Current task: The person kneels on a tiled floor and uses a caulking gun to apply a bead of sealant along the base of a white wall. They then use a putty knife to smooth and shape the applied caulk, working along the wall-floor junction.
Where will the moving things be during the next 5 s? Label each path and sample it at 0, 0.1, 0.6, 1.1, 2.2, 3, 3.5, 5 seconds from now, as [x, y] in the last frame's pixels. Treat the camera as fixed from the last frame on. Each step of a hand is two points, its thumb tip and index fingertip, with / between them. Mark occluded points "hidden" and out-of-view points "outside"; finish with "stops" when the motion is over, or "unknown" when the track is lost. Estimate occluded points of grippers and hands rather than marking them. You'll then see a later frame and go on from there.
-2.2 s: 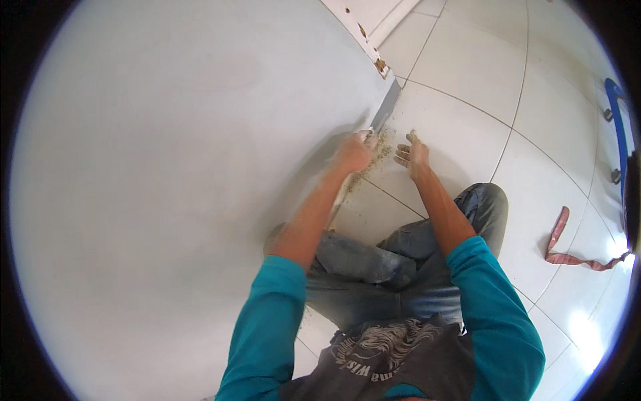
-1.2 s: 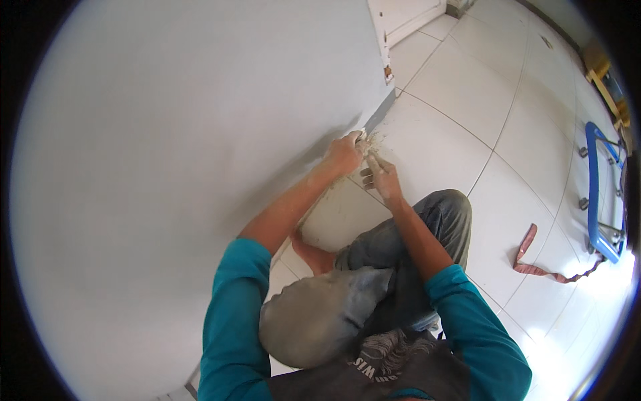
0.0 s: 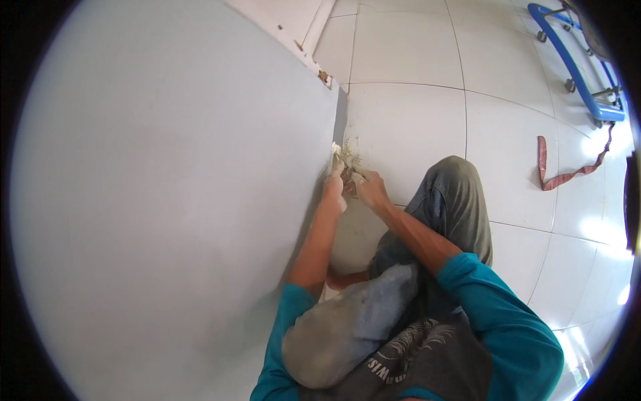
metal putty knife: [337, 160] [335, 157] [334, 156] [335, 155] [333, 155] [334, 153] [336, 150] [332, 147]
left hand: [340, 162]/[348, 165] [342, 157]/[350, 160] [342, 156]/[349, 163] [343, 156]/[350, 162] [343, 153]/[348, 161] [340, 150]/[348, 158] [343, 151]/[348, 159] [334, 147]/[341, 153]

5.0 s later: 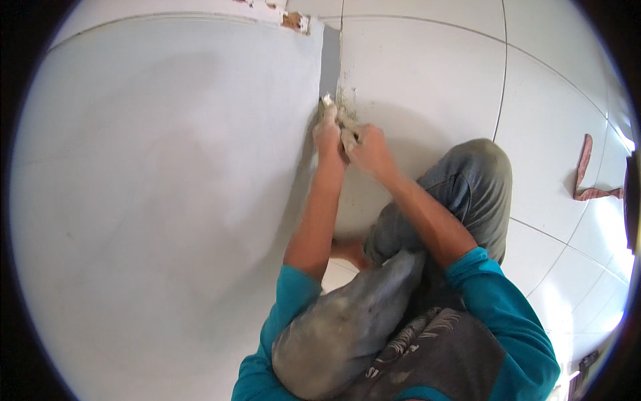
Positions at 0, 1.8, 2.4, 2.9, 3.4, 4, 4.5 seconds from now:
left hand: [330, 104]/[341, 109] [340, 98]/[351, 102] [343, 97]/[352, 103] [339, 100]/[347, 107] stops

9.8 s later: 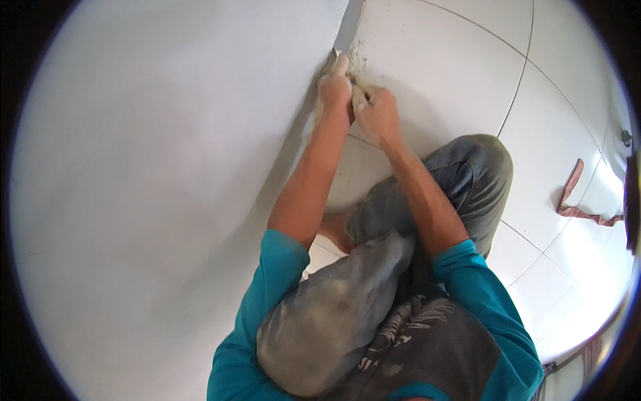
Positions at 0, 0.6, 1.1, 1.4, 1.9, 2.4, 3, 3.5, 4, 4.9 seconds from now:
metal putty knife: [335, 60] [334, 65] [332, 64] [337, 59] [341, 64] [343, 66] [344, 66] [344, 68] [347, 67] [349, 69]
left hand: [340, 61]/[354, 73] [341, 64]/[349, 77] [343, 61]/[353, 70] [347, 60]/[347, 77] [351, 59]/[352, 75] [351, 58]/[354, 77] [356, 64]/[358, 85] [355, 59]/[352, 77] [358, 61]/[356, 78] [361, 63]/[353, 81]
right hand: [359, 92]/[354, 73] [357, 97]/[352, 80] [356, 94]/[353, 79] [359, 88]/[354, 75] [362, 83]/[359, 82] [364, 86]/[356, 78] [364, 86]/[357, 91] [364, 84]/[358, 82] [367, 84]/[359, 90] [368, 87]/[362, 86]

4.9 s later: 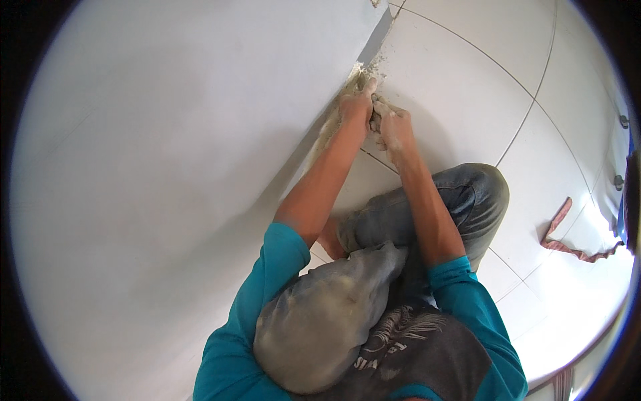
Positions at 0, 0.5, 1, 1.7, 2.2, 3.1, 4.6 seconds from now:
metal putty knife: [363, 81] [363, 83] [363, 77] [365, 70] stops
left hand: [375, 78]/[363, 93] [374, 78]/[364, 93] [378, 74]/[375, 91] [379, 67]/[381, 79] [378, 65]/[377, 74] [374, 58]/[372, 73] [382, 66]/[379, 81]
right hand: [380, 103]/[373, 100] [382, 101]/[374, 99] [380, 96]/[373, 109] [385, 86]/[379, 98] [389, 81]/[380, 96] stops

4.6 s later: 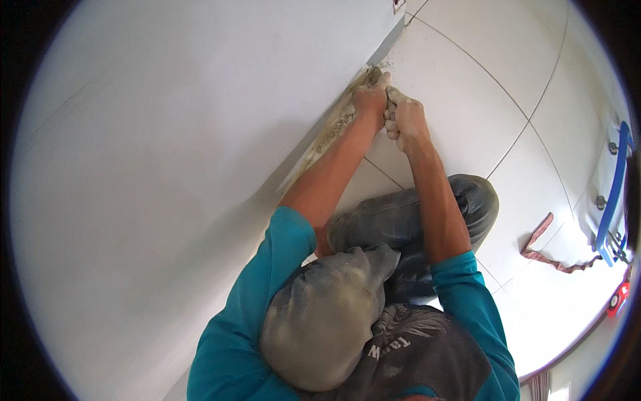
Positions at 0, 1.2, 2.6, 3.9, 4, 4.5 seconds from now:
right hand: [392, 92]/[384, 102] [386, 94]/[376, 89] [387, 94]/[376, 106] [389, 95]/[380, 91] [386, 94]/[381, 90] [383, 95]/[381, 86]

